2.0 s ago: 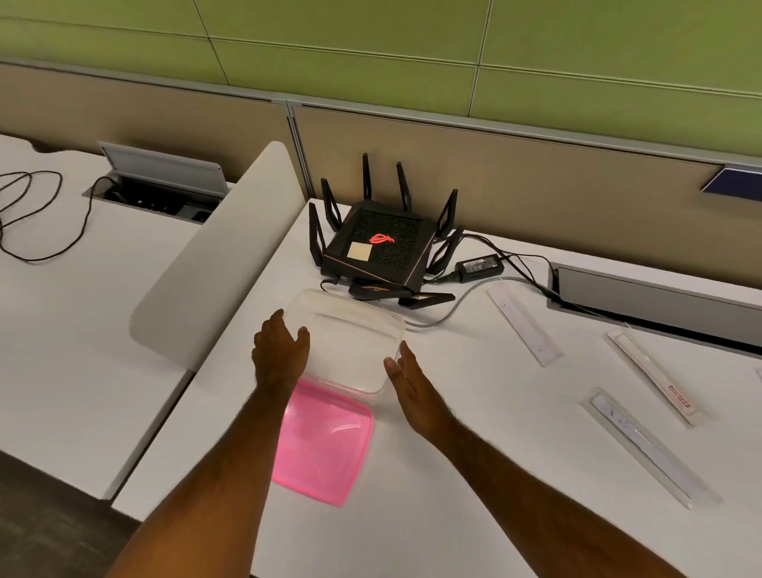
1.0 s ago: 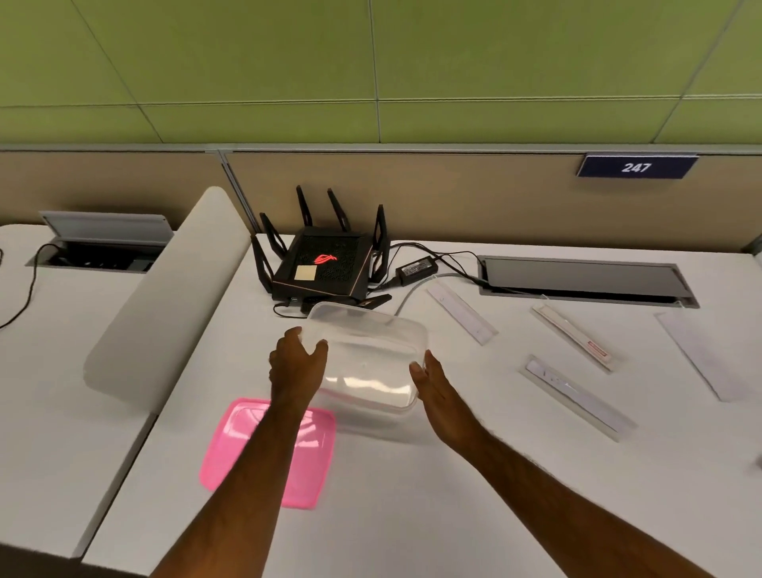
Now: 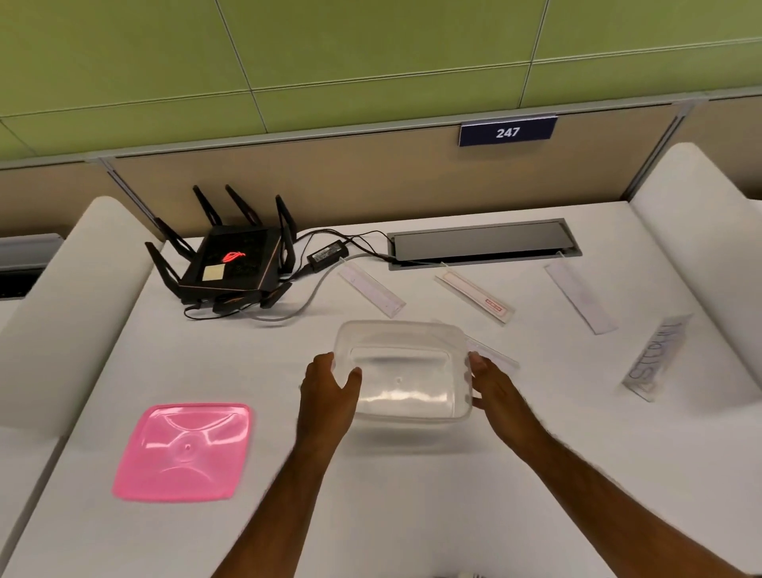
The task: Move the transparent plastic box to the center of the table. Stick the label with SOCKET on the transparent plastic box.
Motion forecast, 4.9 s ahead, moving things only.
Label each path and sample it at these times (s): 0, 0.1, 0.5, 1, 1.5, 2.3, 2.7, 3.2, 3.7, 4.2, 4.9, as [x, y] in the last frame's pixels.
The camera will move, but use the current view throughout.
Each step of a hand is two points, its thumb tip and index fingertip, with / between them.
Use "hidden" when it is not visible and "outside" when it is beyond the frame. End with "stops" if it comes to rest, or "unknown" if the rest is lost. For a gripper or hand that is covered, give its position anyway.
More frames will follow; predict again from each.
transparent plastic box: [402, 372] [416, 379] [443, 402] [445, 412] [438, 414] stops
SOCKET label: [371, 290] [371, 290] [371, 290] [371, 290] [371, 290] [371, 290] [371, 290] [373, 289] [376, 282] [390, 279] [419, 312]
left hand: [357, 370]/[336, 356] [371, 379]/[350, 364] [399, 407]/[377, 390] [401, 417]/[375, 399] [371, 369]/[347, 356] [347, 292]/[342, 281] [354, 267]/[337, 255] [358, 264]/[339, 252] [356, 260]/[337, 251] [351, 263]/[341, 261] [379, 310]/[363, 285]
right hand: [475, 357]/[459, 347] [493, 359]/[474, 352] [525, 380]/[498, 380] [523, 394]/[500, 384] [495, 354]/[495, 350] [429, 309]/[428, 306] [398, 306]/[403, 299] [388, 296]/[388, 304] [398, 298]/[392, 304] [431, 294]/[422, 300] [460, 322]/[471, 301]

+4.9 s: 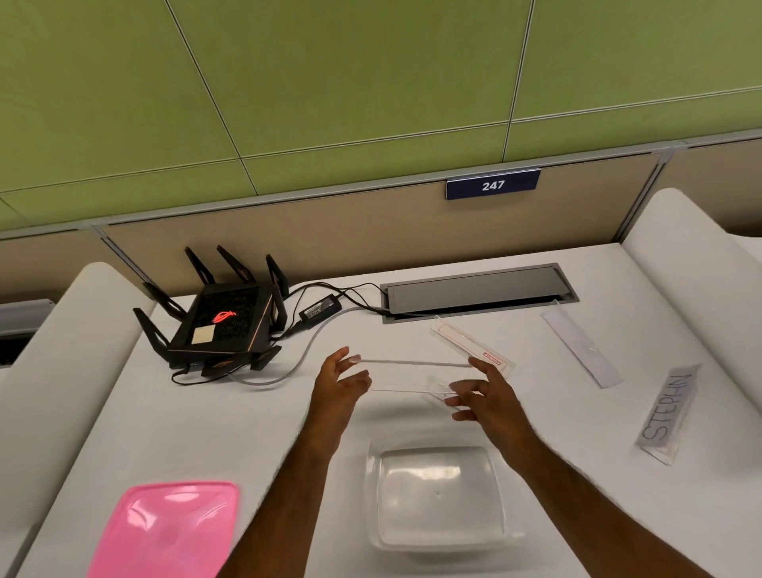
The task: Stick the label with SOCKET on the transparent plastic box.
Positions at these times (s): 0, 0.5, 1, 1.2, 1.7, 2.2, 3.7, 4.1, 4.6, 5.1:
SOCKET label: [412, 375] [420, 377] [425, 394] [429, 396] [431, 401] [434, 404] [443, 475] stops
left hand: [370, 378]/[352, 351] [376, 383]/[361, 364] [386, 416]/[368, 379] [390, 424]/[375, 383] [391, 429]/[375, 386] [394, 432]/[378, 389] [404, 485]/[405, 459] [394, 487]/[396, 477] [383, 486]/[389, 490] [385, 491]/[392, 487]
right hand: [455, 388]/[466, 363] [468, 383]/[474, 360] [475, 407]/[481, 373] [477, 409]/[481, 367] [480, 420]/[481, 377] [484, 426]/[486, 383] [490, 468]/[489, 450] [492, 460]/[491, 464] [524, 484]/[509, 486] [515, 486]/[505, 488]

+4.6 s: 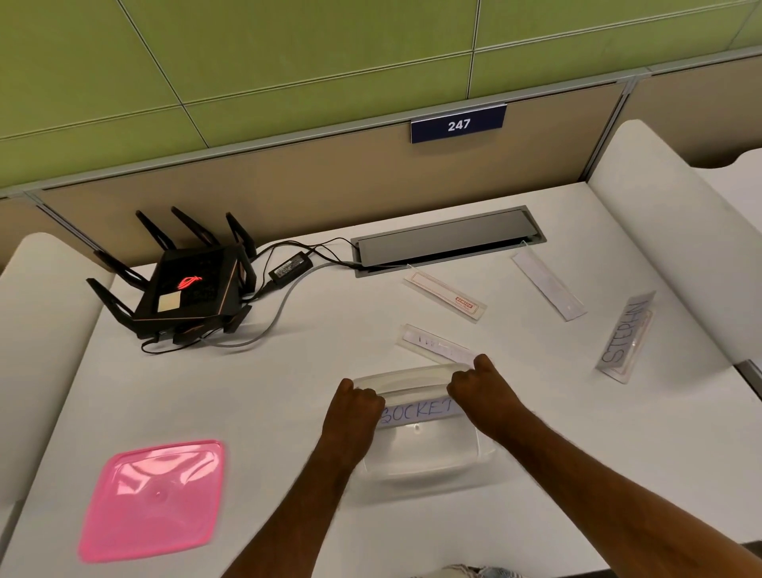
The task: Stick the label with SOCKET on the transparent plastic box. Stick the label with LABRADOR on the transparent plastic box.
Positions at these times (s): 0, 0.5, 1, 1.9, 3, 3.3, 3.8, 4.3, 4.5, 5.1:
LABRADOR label: [438, 347] [438, 347] [438, 347] [448, 330] [420, 307] [411, 334] [412, 361] [421, 376] [423, 378] [425, 382]
left hand: [364, 427]/[369, 429] [366, 431]/[372, 427] [387, 361]/[389, 357] [413, 339]/[399, 326] [378, 331]/[362, 287] [365, 338]/[356, 297] [365, 361]/[354, 320] [378, 386]/[359, 347] [382, 391]/[361, 352] [387, 396]/[364, 354]
right hand: [495, 411]/[480, 414] [487, 414]/[476, 416] [485, 347]/[480, 349] [482, 374]/[488, 376] [469, 326]/[463, 334] [461, 338]/[461, 346] [471, 341]/[464, 344] [468, 377]/[476, 327] [469, 387]/[474, 332] [472, 381]/[472, 339]

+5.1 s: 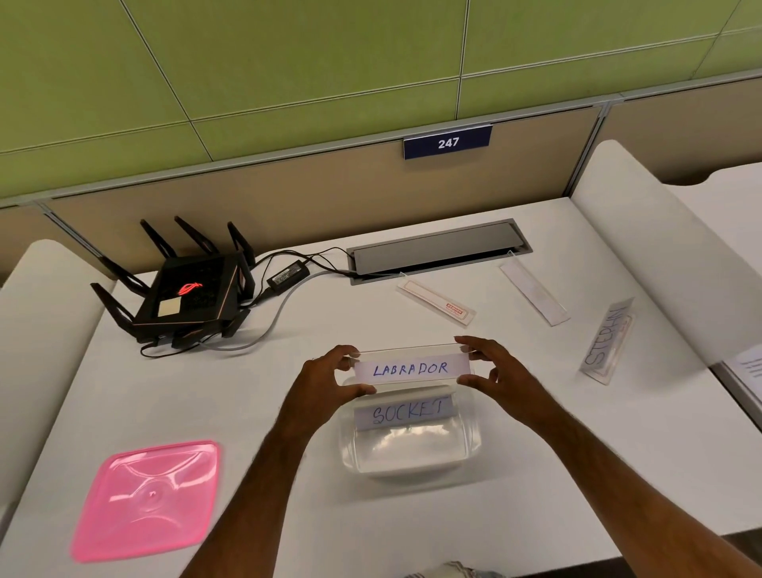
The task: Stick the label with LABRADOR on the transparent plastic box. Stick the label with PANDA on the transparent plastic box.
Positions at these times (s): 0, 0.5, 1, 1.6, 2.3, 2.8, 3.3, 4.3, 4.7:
LABRADOR label: [412, 366] [410, 379] [410, 406] [411, 430] [413, 440] stops
left hand: [379, 392]/[358, 353] [377, 405]/[352, 375] [375, 437]/[350, 401] [381, 457]/[356, 423] [372, 439]/[365, 426] [365, 439]/[360, 427] [363, 436]/[355, 438] [399, 321]/[385, 300] [412, 296]/[390, 274]
right hand: [460, 379]/[460, 339] [457, 389]/[456, 351] [456, 411]/[455, 378] [456, 437]/[447, 403] [466, 428]/[459, 422] [453, 425]/[447, 415] [448, 427]/[442, 411] [472, 332]/[481, 319] [464, 324]/[474, 314]

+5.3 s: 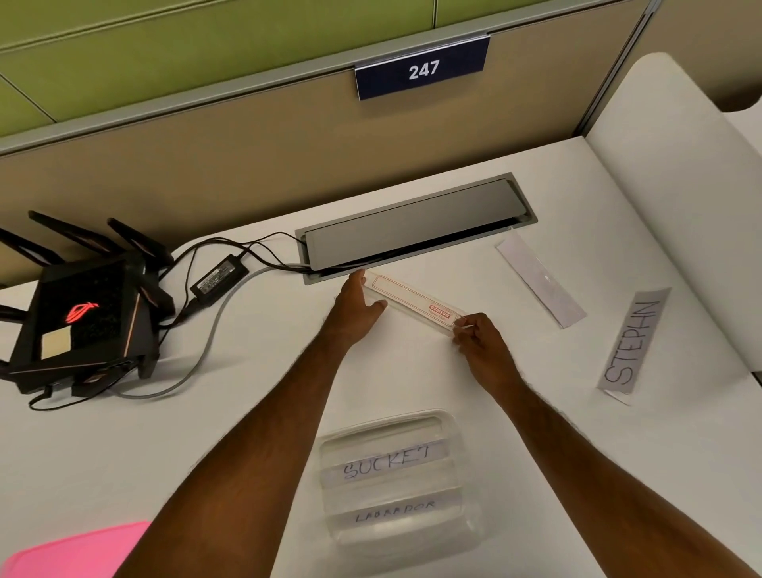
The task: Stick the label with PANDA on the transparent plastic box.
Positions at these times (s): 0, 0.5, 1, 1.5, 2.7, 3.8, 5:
PANDA label: [413, 304] [413, 308] [405, 337] [391, 386] [380, 445] [381, 464] [395, 521]
left hand: [385, 302]/[364, 272] [382, 324]/[358, 274] [355, 363]/[336, 308] [329, 402]/[313, 354] [332, 494]/[293, 436] [333, 516]/[293, 471] [332, 567]/[317, 550]
right hand: [457, 329]/[457, 330] [470, 327]/[463, 338] [480, 341]/[475, 366] [472, 385]/[480, 412] [448, 471]/[447, 411] [452, 479]/[451, 442] [457, 501]/[445, 480]

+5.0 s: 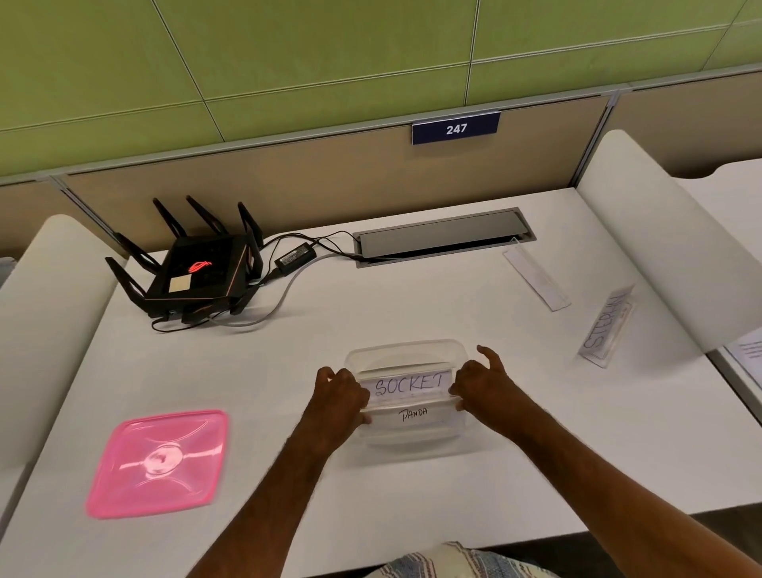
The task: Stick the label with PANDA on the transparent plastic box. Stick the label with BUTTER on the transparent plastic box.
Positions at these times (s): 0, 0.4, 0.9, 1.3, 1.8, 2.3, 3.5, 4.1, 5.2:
BUTTER label: [537, 277] [537, 277] [537, 277] [537, 277] [537, 277] [537, 277] [533, 272] [505, 277] [465, 312]
left hand: [365, 433]/[356, 416] [365, 412]/[357, 405] [373, 405]/[361, 400] [407, 351]/[406, 352] [459, 306]/[456, 291] [497, 278]/[489, 251] [512, 264]/[508, 233] [470, 270]/[471, 230] [412, 325]/[412, 295]
right hand: [461, 399]/[453, 389] [474, 412]/[466, 404] [457, 399]/[453, 391] [459, 353]/[459, 347] [511, 328]/[524, 314] [543, 305]/[577, 293] [544, 301]/[555, 295] [513, 309]/[543, 292] [508, 311]/[515, 303]

